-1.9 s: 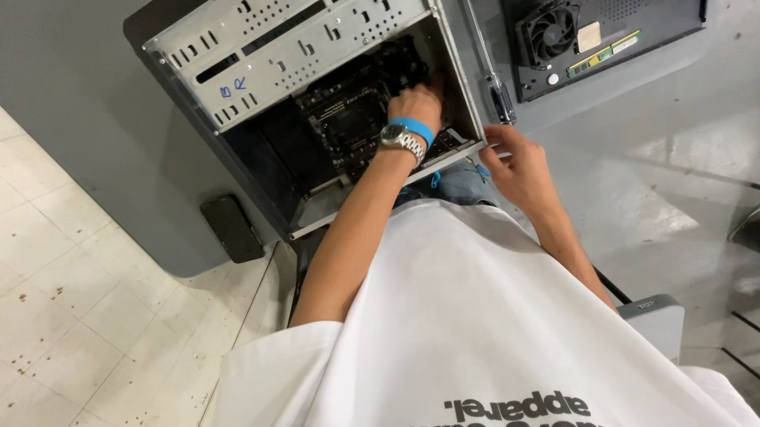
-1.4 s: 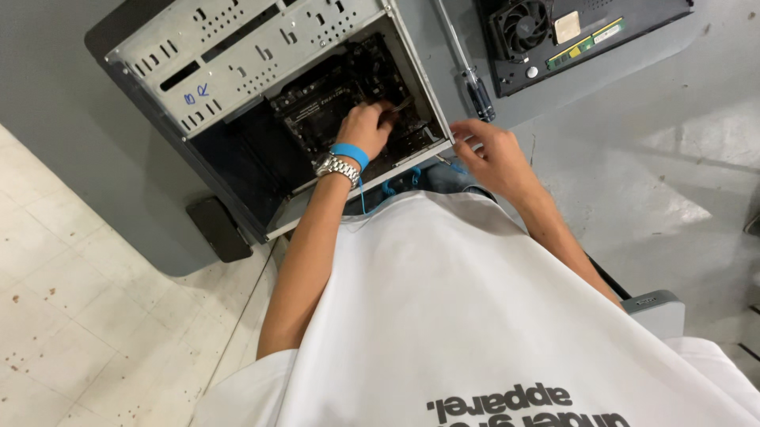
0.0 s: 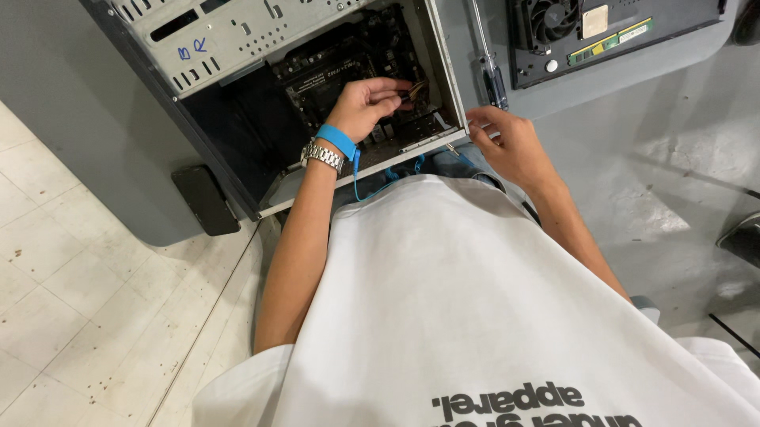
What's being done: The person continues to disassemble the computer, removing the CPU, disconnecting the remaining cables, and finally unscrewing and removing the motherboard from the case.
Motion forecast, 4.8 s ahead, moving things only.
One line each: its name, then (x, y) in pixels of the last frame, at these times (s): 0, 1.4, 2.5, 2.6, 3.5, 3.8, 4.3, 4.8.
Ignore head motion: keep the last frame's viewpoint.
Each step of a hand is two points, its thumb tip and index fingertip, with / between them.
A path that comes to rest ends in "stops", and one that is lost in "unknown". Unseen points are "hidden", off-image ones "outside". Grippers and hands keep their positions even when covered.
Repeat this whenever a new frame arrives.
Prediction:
left hand: (401, 107)/(412, 93) (421, 54)/(420, 68) (402, 79)/(413, 68) (403, 90)/(418, 75) (433, 106)/(421, 102) (426, 106)/(428, 103) (417, 100)/(420, 109) (443, 103)/(438, 115)

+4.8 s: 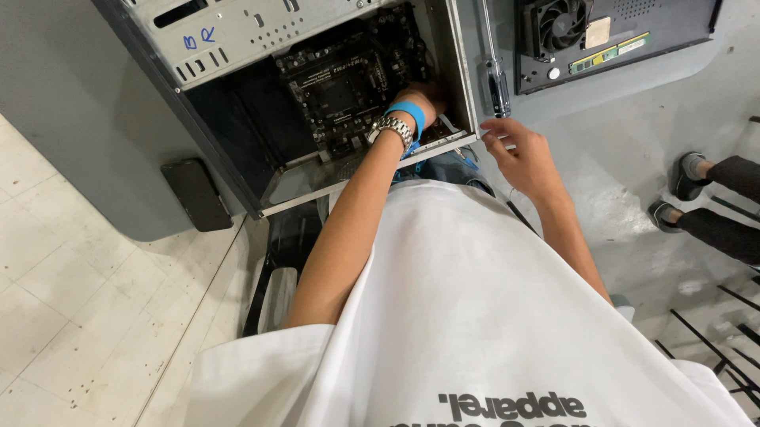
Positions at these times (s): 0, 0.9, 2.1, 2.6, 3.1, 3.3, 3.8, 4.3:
left hand: (452, 106)/(445, 117) (424, 88)/(426, 76) (434, 102)/(434, 77) (421, 96)/(421, 81) (404, 99)/(413, 82) (404, 92)/(411, 80) (399, 92)/(400, 90) (395, 94)/(409, 89)
right hand: (491, 144)/(483, 136) (488, 145)/(483, 135) (486, 147)/(482, 137) (486, 148)/(481, 138) (489, 154)/(481, 148) (487, 160)/(479, 153) (485, 196)/(475, 188) (420, 236)/(412, 233)

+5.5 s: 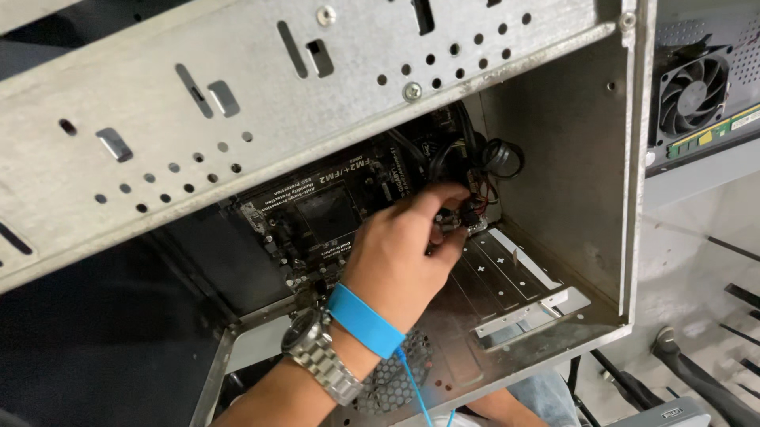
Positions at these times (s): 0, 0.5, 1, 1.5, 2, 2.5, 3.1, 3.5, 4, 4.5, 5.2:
multicolored case wires with connector: (481, 190) (487, 188) (487, 191) (478, 189) (475, 192) (487, 198) (504, 194) (504, 194) (485, 158) (488, 148) hidden
left hand: (461, 240)/(468, 206) (471, 217)/(469, 202) (459, 211)/(469, 211) (457, 202)/(453, 194) (466, 210)/(462, 204) (475, 242)/(470, 242) outside/(453, 426) outside outside outside outside
right hand: (416, 270)/(430, 255) (457, 384)/(448, 360) (448, 385)/(439, 362) (449, 372)/(438, 366) (449, 374)/(441, 371) (450, 373)/(443, 366) (512, 400)/(494, 393) (680, 414)/(653, 390) (489, 218)/(490, 232) (484, 234)/(458, 208) (464, 163)/(482, 97)

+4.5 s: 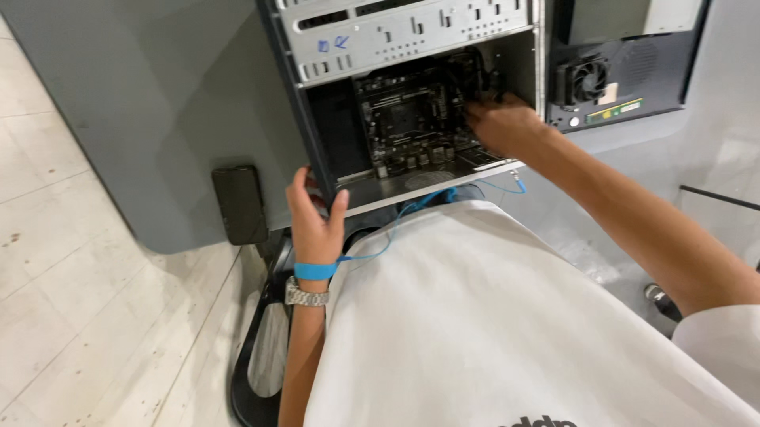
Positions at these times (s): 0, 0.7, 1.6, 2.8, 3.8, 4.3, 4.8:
black SATA cable: (468, 78) (468, 78) (474, 57) (465, 69) (449, 59) (441, 60) (449, 56)
left hand: (343, 197)/(305, 176) (345, 198)/(306, 177) (395, 173)/(387, 153) (464, 90)/(434, 86) (370, 176)/(379, 171) (372, 177)/(375, 169) (406, 204)/(374, 205)
right hand: (483, 141)/(471, 127) (484, 76)/(492, 52) (464, 63)/(470, 56) (477, 75)/(479, 75) (441, 94)/(435, 76) (458, 94)/(451, 93) (463, 94)/(459, 94)

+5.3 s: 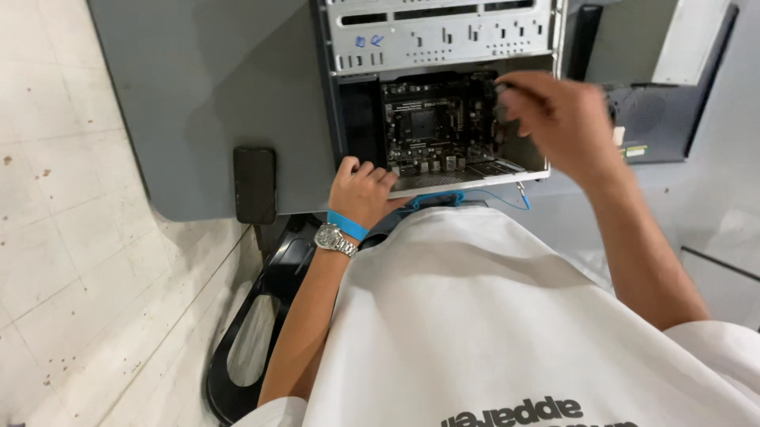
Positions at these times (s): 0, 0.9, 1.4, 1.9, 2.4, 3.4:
black SATA cable: (505, 101) (709, 126) (705, 115) stops
left hand: (416, 202)/(390, 188) (400, 160)/(377, 135) (365, 158)/(329, 134) (352, 154)/(326, 125) (347, 147)/(322, 115) (348, 153)/(323, 123)
right hand: (515, 105)/(505, 88) (728, 137)/(709, 123) (675, 128)/(676, 108) (502, 101)/(517, 76) (485, 58)/(496, 44) (476, 137)/(492, 123)

